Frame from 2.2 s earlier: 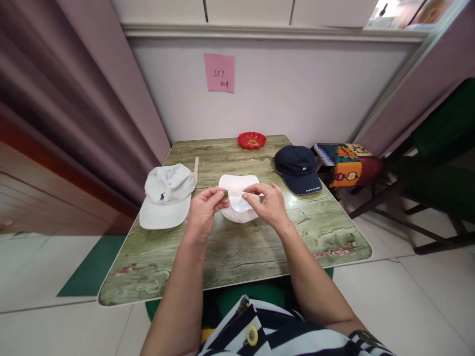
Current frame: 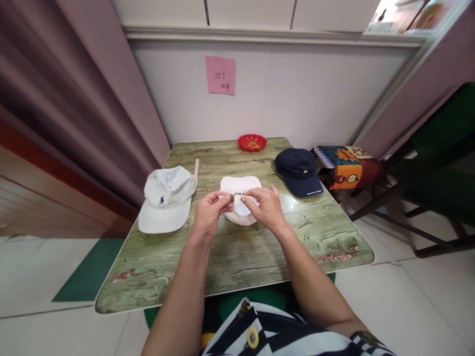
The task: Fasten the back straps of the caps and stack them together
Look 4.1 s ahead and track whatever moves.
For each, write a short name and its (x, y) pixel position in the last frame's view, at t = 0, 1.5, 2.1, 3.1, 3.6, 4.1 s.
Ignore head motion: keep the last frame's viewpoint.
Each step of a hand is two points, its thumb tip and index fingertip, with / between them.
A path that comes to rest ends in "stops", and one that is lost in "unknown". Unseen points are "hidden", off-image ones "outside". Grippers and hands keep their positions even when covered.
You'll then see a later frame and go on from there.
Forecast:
left hand: (233, 196)/(228, 196) (239, 204)/(238, 197) (234, 201)/(233, 200) (242, 204)/(232, 200) (242, 203)/(235, 202) (240, 202)/(231, 205)
right hand: (242, 199)/(243, 200) (242, 201)/(241, 201) (252, 197)/(253, 203) (247, 199)/(244, 203) (244, 202)/(244, 204) (244, 202)/(243, 204)

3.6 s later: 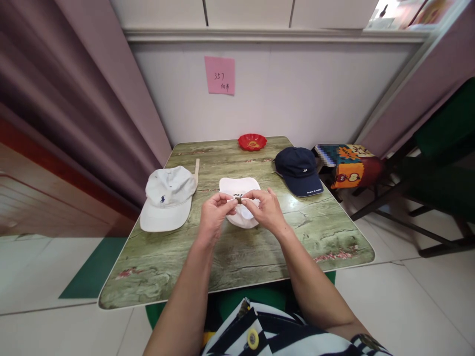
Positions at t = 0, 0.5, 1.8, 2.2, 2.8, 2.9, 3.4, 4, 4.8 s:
white cap with CK logo: (240, 204) (240, 204) (241, 203) (241, 203) (240, 204) (240, 203) (242, 202) (237, 205) (235, 213)
left hand: (240, 202)/(233, 202) (238, 201)/(229, 204) (239, 200)/(231, 200) (232, 198)/(231, 193) (228, 199)/(228, 206) (227, 199)/(228, 205) (214, 204)/(222, 192) (215, 198)/(216, 191) (205, 191)/(231, 183)
right hand: (242, 201)/(242, 203) (242, 201)/(241, 203) (241, 201)/(240, 201) (243, 201)/(243, 203) (253, 198)/(253, 203) (252, 198)/(253, 203) (266, 216)/(261, 191) (264, 196)/(259, 190) (272, 185)/(250, 186)

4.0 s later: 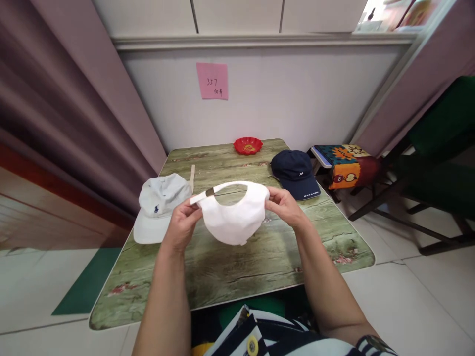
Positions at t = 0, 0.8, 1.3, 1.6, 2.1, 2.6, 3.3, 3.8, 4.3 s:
white cap with CK logo: (232, 215) (230, 223) (236, 222) (238, 218) (251, 216) (242, 217) (232, 194) (261, 151) (294, 162)
left hand: (208, 209)/(210, 201) (198, 202)/(225, 192) (192, 204)/(229, 187) (200, 203)/(233, 189) (210, 201)/(236, 189) (212, 200)/(234, 189) (198, 182)/(221, 166) (231, 173)/(248, 168) (246, 208)/(249, 208)
right hand: (259, 204)/(254, 198) (267, 192)/(245, 193) (267, 192)/(242, 188) (268, 192)/(243, 188) (280, 190)/(255, 187) (271, 189)/(249, 188) (270, 188)/(245, 191) (288, 162)/(285, 158) (312, 174)/(312, 172)

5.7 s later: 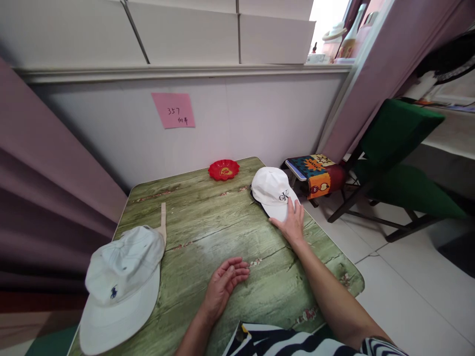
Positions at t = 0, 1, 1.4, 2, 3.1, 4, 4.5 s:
pale cap with polo player logo: (123, 284) (123, 284) (125, 285) (110, 280) (222, 253) (224, 264) (215, 222)
left hand: (236, 266)/(242, 261) (143, 262)/(140, 258) (125, 258)/(105, 257) (76, 258)/(72, 266) (178, 252)/(202, 252) (183, 235)/(200, 225) (188, 222)/(191, 216)
right hand: (270, 218)/(290, 198) (232, 237)/(231, 236) (232, 238)/(231, 238) (232, 238)/(231, 238) (246, 206)/(217, 210) (238, 214)/(224, 219) (239, 213)/(239, 203)

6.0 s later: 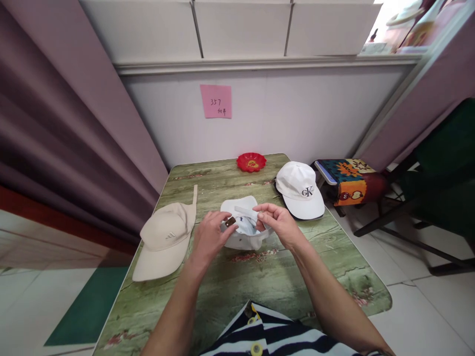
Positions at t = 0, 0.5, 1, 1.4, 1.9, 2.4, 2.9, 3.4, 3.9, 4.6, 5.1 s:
left hand: (237, 227)/(234, 220) (233, 222)/(234, 219) (242, 223)/(238, 213) (240, 215)/(234, 217) (241, 222)/(235, 217) (240, 220)/(241, 216) (239, 221)/(233, 219) (237, 221)/(232, 219) (231, 221)/(225, 221) (234, 220)/(230, 218) (235, 222)/(234, 219)
right hand: (258, 215)/(254, 211) (260, 215)/(261, 217) (259, 213)/(259, 215) (258, 212)/(257, 218) (260, 209)/(259, 211) (251, 214)/(250, 214) (249, 217)/(250, 221) (249, 217)/(246, 218) (240, 218)/(237, 219) (241, 218)/(239, 220) (242, 221)/(239, 225)

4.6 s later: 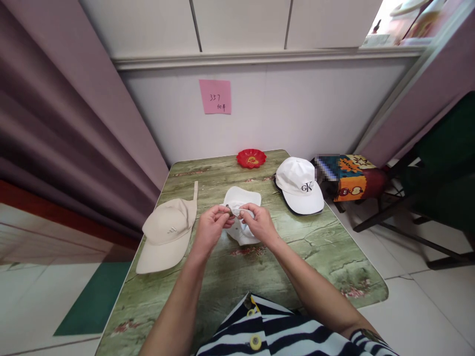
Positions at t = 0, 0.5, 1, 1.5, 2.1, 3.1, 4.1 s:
left hand: (233, 214)/(230, 213) (235, 216)/(234, 214) (237, 217)/(235, 215) (239, 217)/(237, 214) (238, 217)/(235, 215) (237, 217)/(236, 216) (240, 217)/(239, 217)

